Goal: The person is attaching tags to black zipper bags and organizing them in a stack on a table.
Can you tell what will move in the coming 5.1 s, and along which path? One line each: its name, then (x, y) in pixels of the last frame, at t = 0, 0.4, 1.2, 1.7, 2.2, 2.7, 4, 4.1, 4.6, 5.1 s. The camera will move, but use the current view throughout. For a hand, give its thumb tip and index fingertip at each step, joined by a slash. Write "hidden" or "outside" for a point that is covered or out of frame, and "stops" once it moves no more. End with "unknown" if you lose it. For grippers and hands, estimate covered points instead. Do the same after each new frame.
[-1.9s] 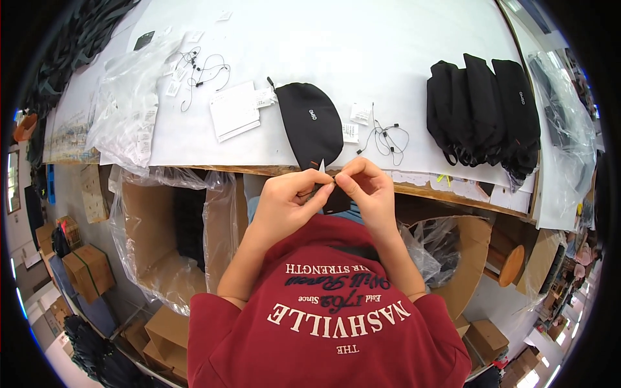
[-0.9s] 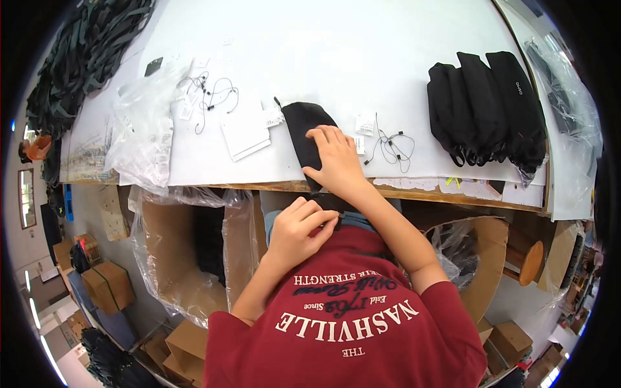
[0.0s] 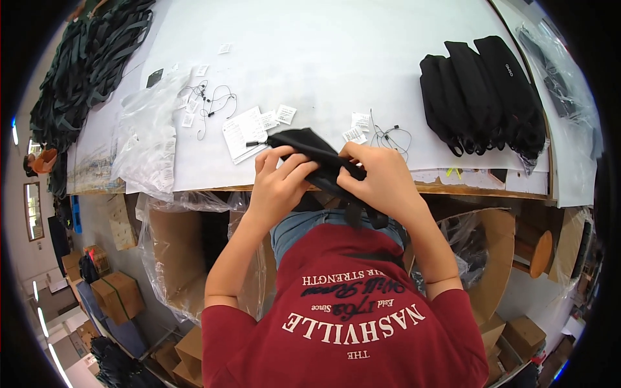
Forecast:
black zipper pouch: (316, 161) (315, 174) (283, 161) (301, 178) (315, 190) (329, 185) (330, 164) (316, 160) (338, 187) (341, 180)
black hang tag with string: hidden hidden (381, 183) (432, 138) (379, 145) (328, 177) (332, 163) (320, 160) hidden hidden
left hand: (305, 178)/(312, 162) (303, 190)/(311, 177) (271, 173)/(266, 166) (283, 189)/(278, 181) (304, 199)/(301, 191) (324, 202)/(322, 190) (296, 149)/(274, 123) (290, 163)/(284, 139) (330, 170)/(333, 158) (338, 164)/(340, 155)
right hand: (344, 170)/(348, 161) (340, 181)/(340, 172) (369, 215)/(365, 173) (440, 140)/(436, 140) (383, 141)/(381, 143) (340, 186)/(346, 182) (351, 187)/(353, 179) (345, 188)/(346, 178) (364, 125)/(353, 116) (372, 128)/(378, 130)

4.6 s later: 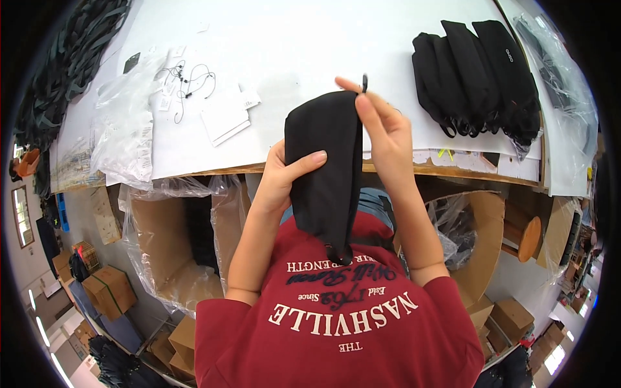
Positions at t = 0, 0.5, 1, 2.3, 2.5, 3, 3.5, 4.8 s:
black zipper pouch: (325, 170) (327, 162) (311, 150) (300, 130) (314, 135) (310, 172) (333, 44) (292, 50)
left hand: (316, 152)/(319, 138) (324, 145)/(326, 135) (306, 126)/(314, 123) (265, 119)/(281, 111) (263, 133)/(263, 118) (264, 170)/(263, 159) (272, 248)/(277, 248) (264, 283)/(269, 281)
right hand: (354, 103)/(341, 94) (362, 106)/(368, 109) (335, 165)/(340, 165) (325, 174)/(319, 142) (343, 164)/(342, 137) (358, 166)/(354, 155) (361, 55)/(366, 50) (297, 67)/(314, 42)

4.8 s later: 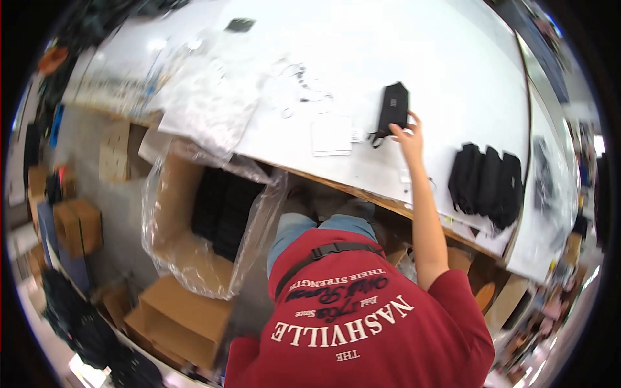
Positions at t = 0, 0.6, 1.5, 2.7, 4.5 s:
black zipper pouch: (393, 111) (454, 144) (405, 108) (428, 99) (431, 97)
black zipper pouch: hidden (479, 171) (445, 131) (406, 117) (412, 102)
black zipper pouch: hidden hidden (471, 166) (476, 138) (418, 113)
left hand: (270, 268)/(273, 268) (409, 148)/(403, 137) (380, 110)/(372, 106) (405, 126)/(409, 103) (411, 133)/(420, 116)
right hand: (393, 126)/(408, 113) (412, 186)/(423, 165) (456, 136)/(449, 129) (470, 153)/(485, 142) (428, 138)/(434, 141)

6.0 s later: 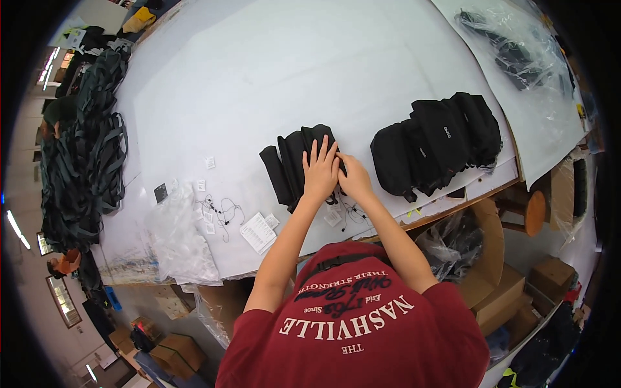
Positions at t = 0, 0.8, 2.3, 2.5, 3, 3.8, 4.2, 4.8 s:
black zipper pouch: (275, 175) (275, 175) (254, 161) (249, 171) stops
black zipper pouch: (288, 169) (288, 162) (267, 152) (267, 166) stops
black zipper pouch: (298, 161) (309, 158) (281, 154) (281, 161) stops
black zipper pouch: (310, 145) (325, 157) (297, 158) (293, 144) stops
black zipper pouch: (328, 150) (342, 151) (312, 150) (312, 143) (313, 148) (306, 137) stops
black zipper pouch: (386, 163) (386, 163) (386, 163) (386, 163) (384, 155) (325, 148) stops
left hand: (336, 160)/(334, 142) (307, 159)/(297, 144) (284, 162)/(273, 144) (319, 157)/(320, 139) (320, 156)/(321, 140) (333, 146)/(329, 125) (331, 149)/(325, 127) (327, 147)/(323, 127)
right hand: (337, 167)/(339, 154) (353, 160)/(354, 145) (304, 169)/(313, 143) (312, 171)/(319, 146) (385, 179)/(388, 170) (323, 162)/(331, 138) (329, 168)/(335, 150) (435, 164)/(442, 130)

